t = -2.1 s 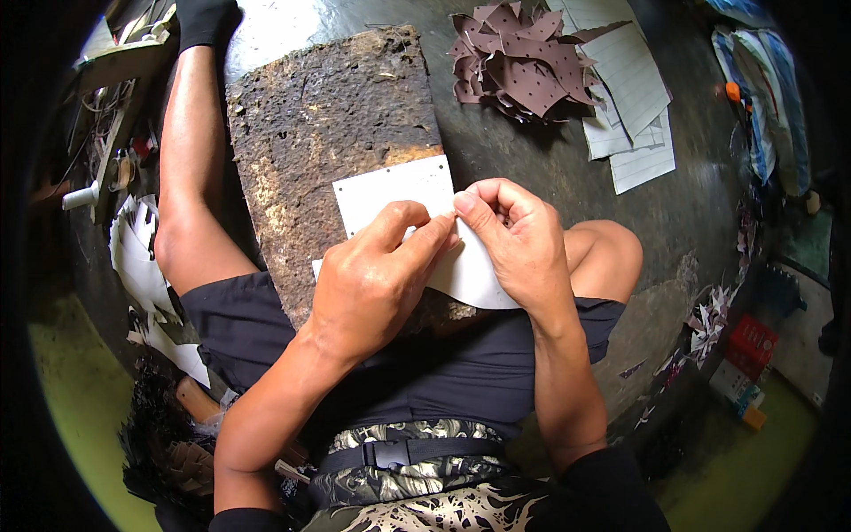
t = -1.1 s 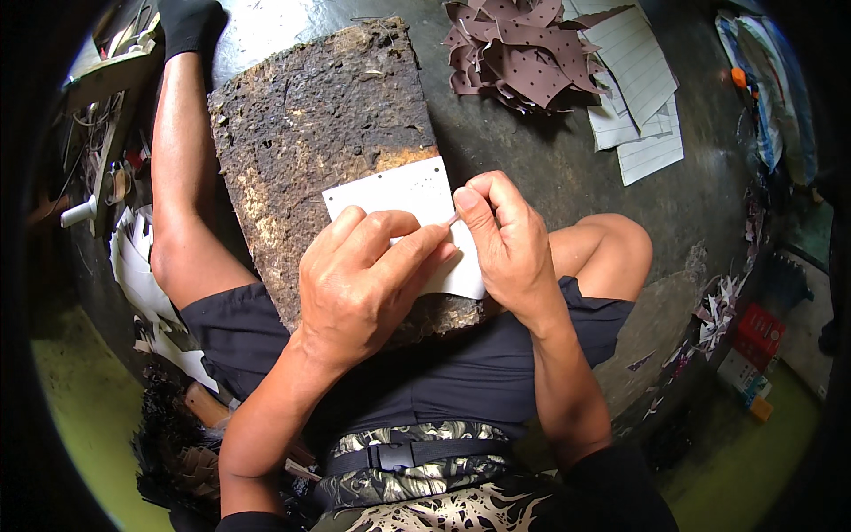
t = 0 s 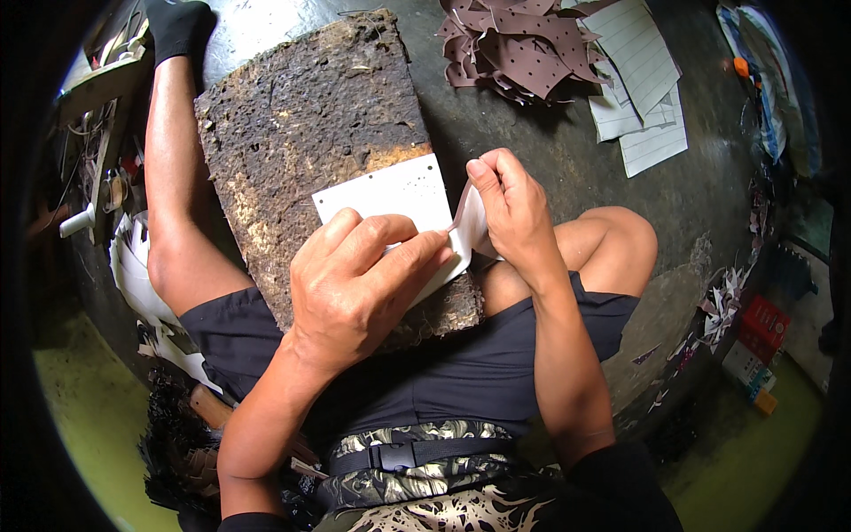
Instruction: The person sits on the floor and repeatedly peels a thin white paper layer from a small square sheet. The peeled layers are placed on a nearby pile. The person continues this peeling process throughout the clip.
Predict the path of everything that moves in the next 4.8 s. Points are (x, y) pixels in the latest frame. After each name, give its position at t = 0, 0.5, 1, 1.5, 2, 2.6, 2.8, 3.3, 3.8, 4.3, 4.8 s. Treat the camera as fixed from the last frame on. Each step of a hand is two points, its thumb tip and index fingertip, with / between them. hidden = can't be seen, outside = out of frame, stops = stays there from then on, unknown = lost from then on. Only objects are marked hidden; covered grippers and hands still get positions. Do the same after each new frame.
curved mauve dotted leather piece with white backing: (460, 245) (460, 245) (468, 239) (387, 267) (320, 252) (295, 263) (292, 263) (287, 266) (269, 260) (267, 244) (269, 229)
left hand: (435, 258)/(434, 237) (432, 259)/(434, 237) (429, 263)/(441, 236) (428, 321)/(437, 303) (441, 282)/(453, 253) (432, 248)/(443, 213) (428, 251)/(440, 211) (430, 253)/(442, 212) (428, 247)/(433, 215) (426, 249)/(430, 216) (424, 248)/(426, 219)
right hand: (471, 161)/(479, 173) (481, 155)/(489, 167) (493, 152)/(501, 163) (332, 202)/(327, 194) (458, 227)/(456, 219) (457, 203)/(450, 194) (451, 195)/(447, 197) (449, 190)/(444, 199) (457, 183)/(448, 202) (454, 182)/(443, 202) (457, 176)/(446, 197)

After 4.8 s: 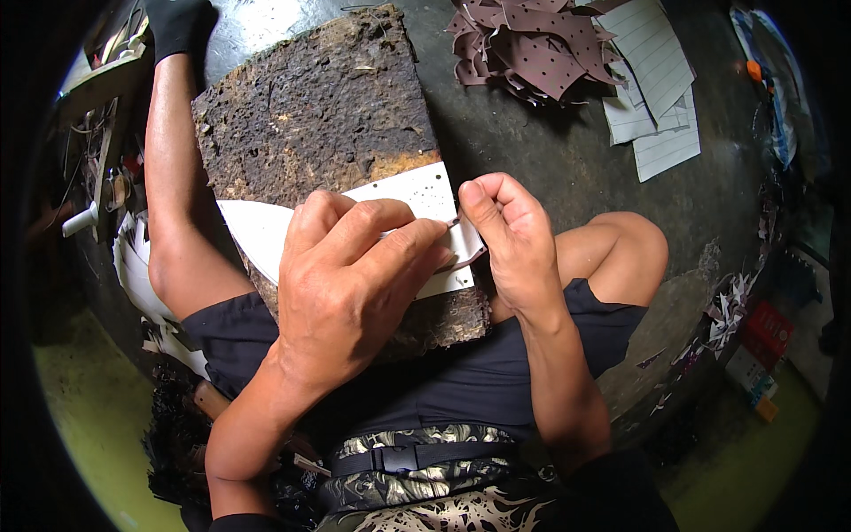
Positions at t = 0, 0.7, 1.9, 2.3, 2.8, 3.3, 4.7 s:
curved mauve dotted leather piece with white backing: (270, 237) (456, 243) (469, 242) (467, 256) (465, 263) (470, 270) (478, 250)
right hand: (466, 181)/(455, 202) (466, 172)/(459, 193) (514, 193)/(507, 172) (465, 199)/(516, 156) (465, 193)/(506, 148) (461, 211)/(499, 162) (468, 201)/(496, 173)

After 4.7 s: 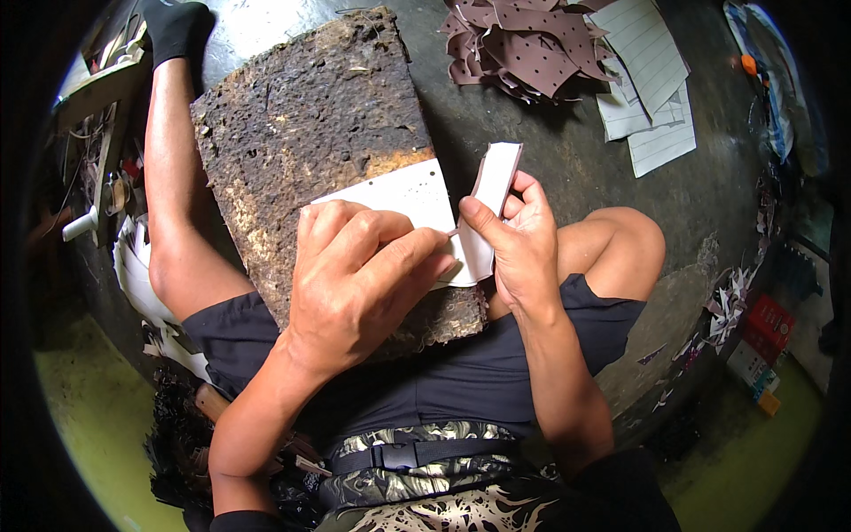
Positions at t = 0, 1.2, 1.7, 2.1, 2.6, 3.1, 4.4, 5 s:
curved mauve dotted leather piece with white backing: (475, 246) (469, 255) (473, 253) (473, 251) (539, 198) (424, 176) (526, 42) (526, 42)
curved mauve dotted leather piece with white backing: hidden hidden hidden hidden hidden hidden (135, 291) (152, 261)
left hand: (432, 265)/(435, 241) (436, 255)/(434, 236) (439, 253)/(436, 235) (440, 255)/(437, 238) (489, 295)/(487, 297) (361, 260)/(393, 220) (169, 335)/(167, 321) (172, 265)/(157, 274)
right hand: (464, 198)/(492, 171) (458, 214)/(462, 225) (465, 211)/(460, 227) (465, 212)/(460, 223) (583, 228)/(571, 210) (489, 321)/(493, 242) (566, 124)/(573, 105) (550, 166)/(553, 151)

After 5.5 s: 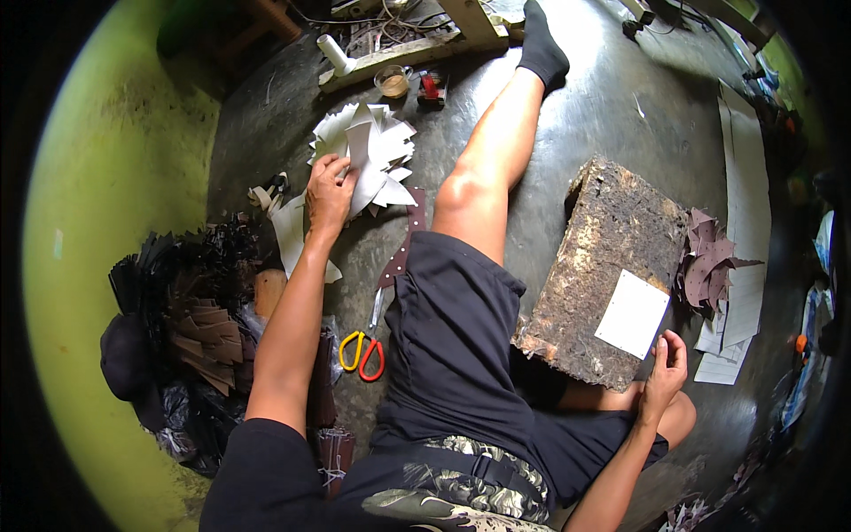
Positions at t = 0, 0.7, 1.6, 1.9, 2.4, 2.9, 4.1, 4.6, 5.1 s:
curved mauve dotted leather piece with white backing: (358, 146) (584, 336) (627, 369) (631, 369) (633, 367) (632, 366) (635, 357) (633, 353) (629, 352)
left hand: (356, 171)/(345, 162) (581, 347)/(579, 340) (629, 345)/(641, 334) (628, 347)/(643, 335) (625, 350)/(642, 336) (623, 349)/(640, 337) (617, 352)/(635, 340) stops
right hand: (664, 340)/(666, 333) (623, 341)/(625, 326) (637, 339)/(637, 332) (642, 332)/(636, 331) (642, 329)/(633, 333) (646, 327)/(638, 334) (641, 320)/(635, 330) stops

